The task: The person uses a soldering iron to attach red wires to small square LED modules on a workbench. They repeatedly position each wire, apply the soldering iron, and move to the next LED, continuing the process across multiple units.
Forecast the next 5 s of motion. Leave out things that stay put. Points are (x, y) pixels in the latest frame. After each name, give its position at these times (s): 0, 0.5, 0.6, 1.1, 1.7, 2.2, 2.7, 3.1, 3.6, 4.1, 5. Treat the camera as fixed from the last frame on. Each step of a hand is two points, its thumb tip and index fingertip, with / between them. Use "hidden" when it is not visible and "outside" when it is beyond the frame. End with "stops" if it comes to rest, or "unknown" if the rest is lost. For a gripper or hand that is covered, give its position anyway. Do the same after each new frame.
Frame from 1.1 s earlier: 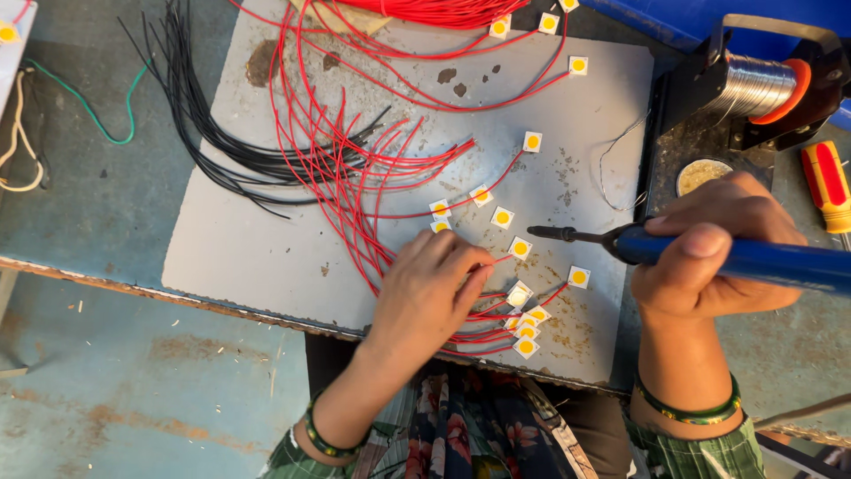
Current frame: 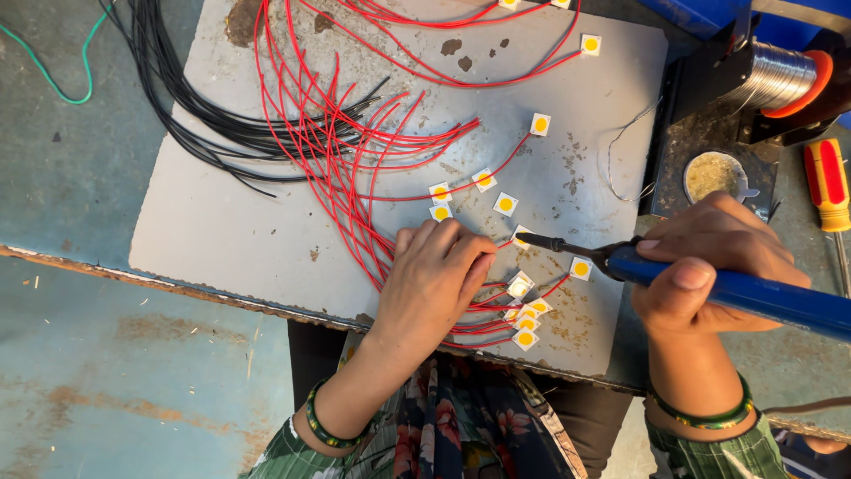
blue-handled soldering iron: (698, 279) (695, 281) (696, 282) (694, 283) (694, 278) (695, 275) (695, 278) (688, 278) (682, 287) (672, 288) (689, 285)
left hand: (489, 264)/(485, 249) (489, 264)/(484, 252) (489, 262)/(483, 252) (490, 265)/(485, 253) (489, 261)/(485, 248) (486, 257)/(485, 245) (487, 257)/(487, 243) (485, 255)/(484, 246) (486, 256)/(485, 247) (479, 261)/(496, 240) (486, 258)/(500, 237)
right hand: (684, 257)/(674, 243) (684, 257)/(670, 245) (681, 254)/(666, 242) (683, 263)/(671, 248) (694, 265)/(688, 246) (680, 253)/(680, 243) (680, 256)/(678, 243) (671, 255)/(671, 241) (648, 254)/(649, 247) (630, 248)/(637, 251) (703, 272)/(693, 252)

